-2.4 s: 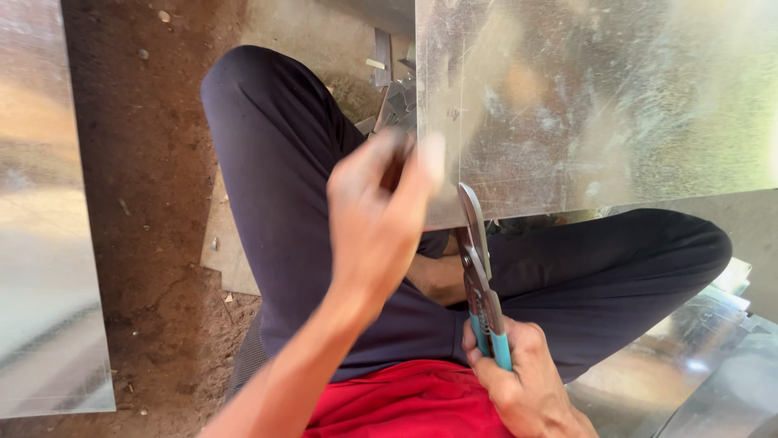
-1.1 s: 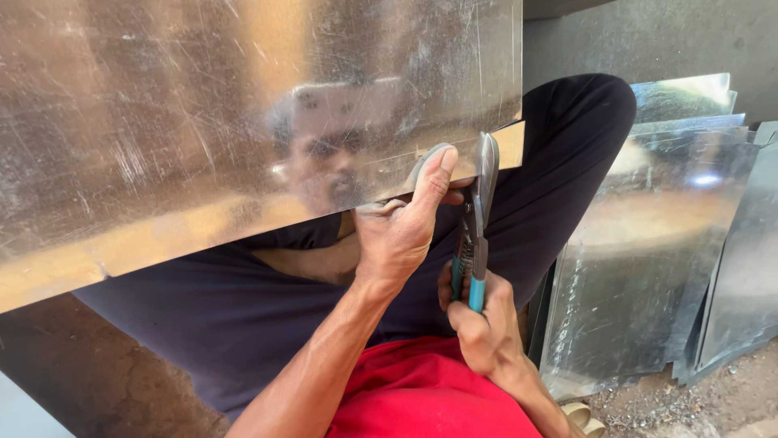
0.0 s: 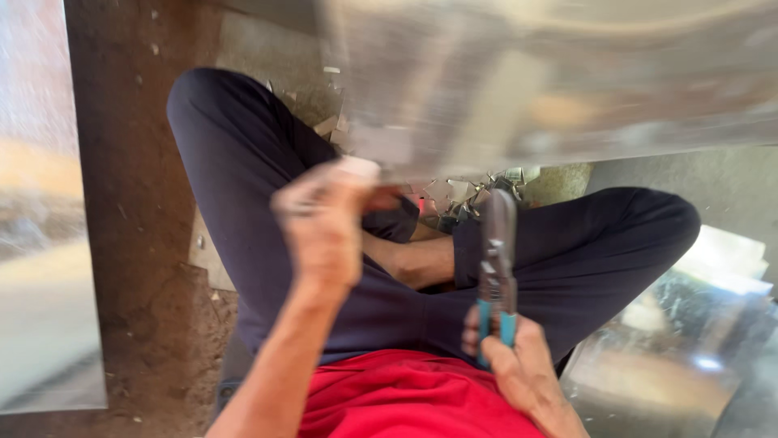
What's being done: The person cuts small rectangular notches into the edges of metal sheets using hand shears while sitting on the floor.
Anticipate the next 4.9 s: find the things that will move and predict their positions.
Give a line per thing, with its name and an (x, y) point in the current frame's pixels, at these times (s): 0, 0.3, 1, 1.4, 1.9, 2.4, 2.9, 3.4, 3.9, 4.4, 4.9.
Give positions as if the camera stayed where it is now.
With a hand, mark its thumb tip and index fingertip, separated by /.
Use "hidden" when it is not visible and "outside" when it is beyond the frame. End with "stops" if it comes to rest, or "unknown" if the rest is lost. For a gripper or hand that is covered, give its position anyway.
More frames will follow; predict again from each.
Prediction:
hand shears with teal handles: (497, 274) (466, 263) (463, 251) (472, 255) (530, 297) (533, 271) (558, 292) (565, 300) (494, 270) (431, 234) (440, 236)
large galvanized metal sheet: (547, 79) (539, 85) (531, 107) (556, 111) (438, 68) (450, 75) (449, 64) (412, 48) (569, 55) (514, 59) (545, 83)
left hand: (350, 165)/(359, 155) (397, 180)/(404, 174) (405, 198)/(412, 193) (423, 72)/(407, 135) (551, 202)/(552, 198) (559, 203)/(559, 194) (614, 185)/(593, 180) (218, 64)/(256, 42) (444, 142)/(445, 139) (381, 161)/(387, 156) (376, 109)/(378, 130)
right hand: (492, 347)/(472, 324) (475, 364)/(441, 319) (471, 331)/(452, 313) (483, 337)/(472, 330) (491, 360)/(477, 308) (499, 338)/(485, 308) (552, 343)/(553, 334) (541, 353)/(533, 345) (490, 354)/(468, 319) (421, 325)/(407, 280) (434, 318)/(428, 318)

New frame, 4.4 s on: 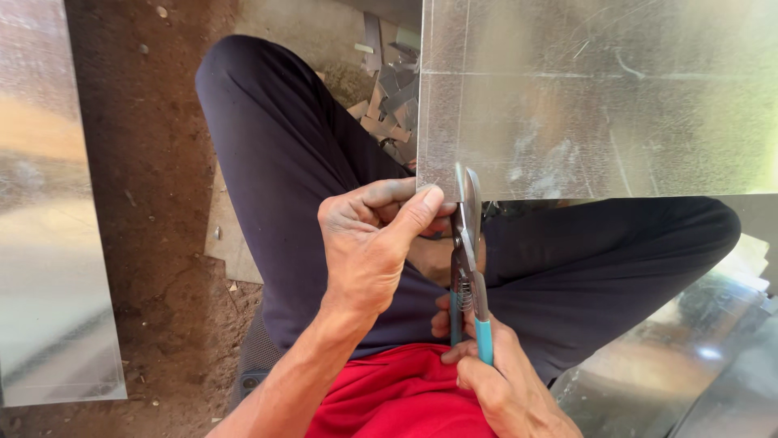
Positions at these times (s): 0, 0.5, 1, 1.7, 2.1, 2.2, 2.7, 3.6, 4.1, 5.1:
hand shears with teal handles: (469, 262) (477, 263) (592, 334) (570, 295) (573, 288) (577, 292) (554, 304) (499, 269) (497, 274) (585, 301)
large galvanized metal sheet: (596, 97) (606, 110) (515, 80) (509, 116) (514, 112) (523, 107) (461, 92) (654, 157) (662, 171) (558, 118)
left hand: (433, 195)/(436, 187) (436, 144)/(435, 164) (580, 235)/(576, 248) (608, 235)/(603, 225) (613, 236)/(609, 225) (613, 230)/(605, 219) (478, 190)/(459, 173) (481, 214)/(484, 204) (496, 166)/(475, 197) (634, 244)/(634, 234)
right hand: (463, 362)/(440, 305) (470, 350)/(464, 348) (566, 408)/(551, 355) (537, 362)/(525, 312) (536, 340)/(526, 329) (571, 347)/(568, 335) (544, 360)/(540, 353) (498, 365)/(470, 308) (495, 351)/(490, 350) (555, 368)/(540, 325)

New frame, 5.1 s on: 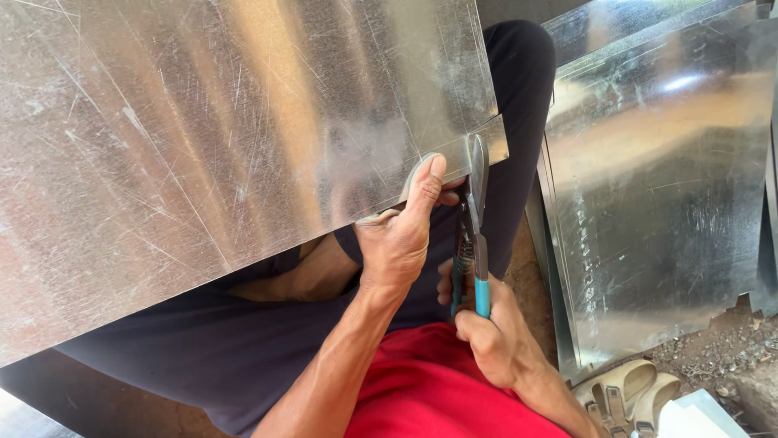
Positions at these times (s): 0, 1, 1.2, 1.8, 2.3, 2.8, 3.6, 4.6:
hand shears with teal handles: (474, 231) (509, 293) (497, 299) (497, 299) (497, 299) (497, 299) (477, 293) (225, 283)
large galvanized metal sheet: (243, 134) (104, 85) (190, 80) (596, 142) (648, 195) stops
large galvanized metal sheet: outside outside outside outside outside outside outside (320, 9)
left hand: (437, 171)/(438, 158) (324, 231)/(325, 211) (200, 242)/(180, 228) (578, 167)/(564, 190) (653, 326)/(684, 306) outside/(575, 335) outside (196, 246)/(204, 231)
right hand: (469, 319)/(447, 280) (436, 246)/(412, 213) (383, 216)/(374, 230) (588, 329)/(581, 328) (566, 285)/(555, 276) (518, 301)/(525, 281) (467, 250)/(458, 237) (400, 328)/(367, 283)

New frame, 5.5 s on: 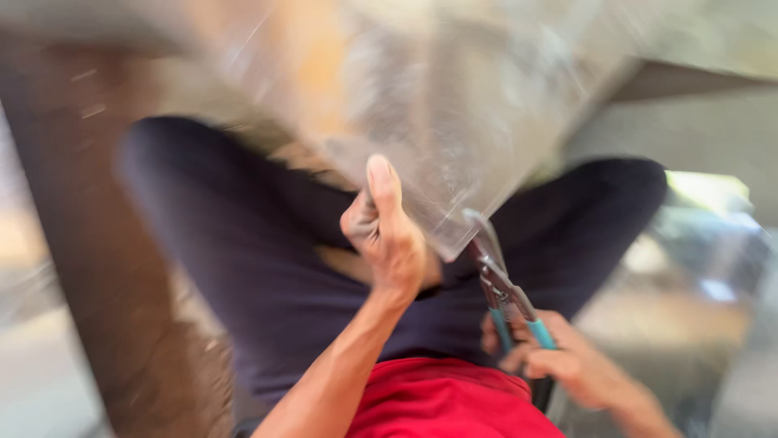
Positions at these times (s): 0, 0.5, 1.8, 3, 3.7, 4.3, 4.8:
hand shears with teal handles: (501, 282) (560, 252) (526, 288) (385, 289) (562, 282) (591, 257) (604, 289)
large galvanized metal sheet: (413, 91) (314, 108) (279, 109) (493, 103) (334, 105) (349, 113) (344, 100)
left hand: (384, 154)/(403, 188) (490, 182)/(492, 173) (55, 203)/(105, 158) (347, 206)/(348, 218) (497, 205)/(499, 201) (517, 212)/(516, 202) (567, 201)/(535, 179)
right hand: (515, 357)/(483, 324) (480, 334)/(460, 288) (506, 337)/(500, 332) (434, 341)/(432, 343) (485, 367)/(464, 318) (497, 349)/(481, 327) (539, 346)/(538, 338)

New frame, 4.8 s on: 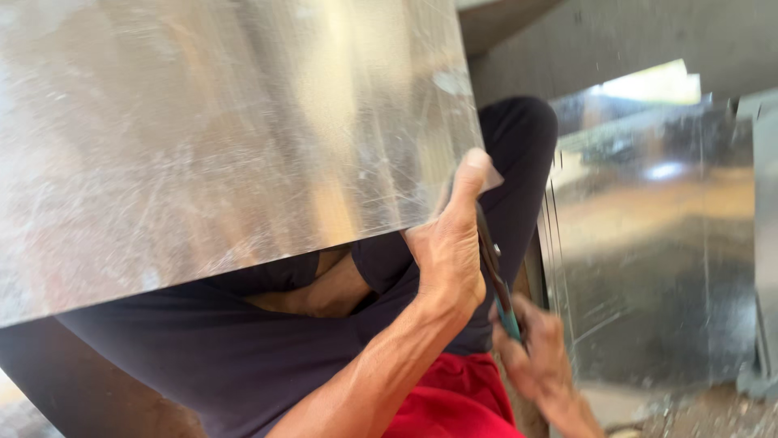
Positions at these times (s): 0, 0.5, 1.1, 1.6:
hand shears with teal handles: (495, 270) (481, 276) (376, 286) (339, 280)
large galvanized metal sheet: (237, 134) (194, 153) (287, 84) (258, 128)
left hand: (467, 178)/(434, 162) outside (241, 254)/(248, 238) (229, 262)/(231, 249)
right hand: (500, 324)/(500, 315) (484, 334)/(480, 330) (413, 375)/(385, 331) (366, 371)/(345, 329)

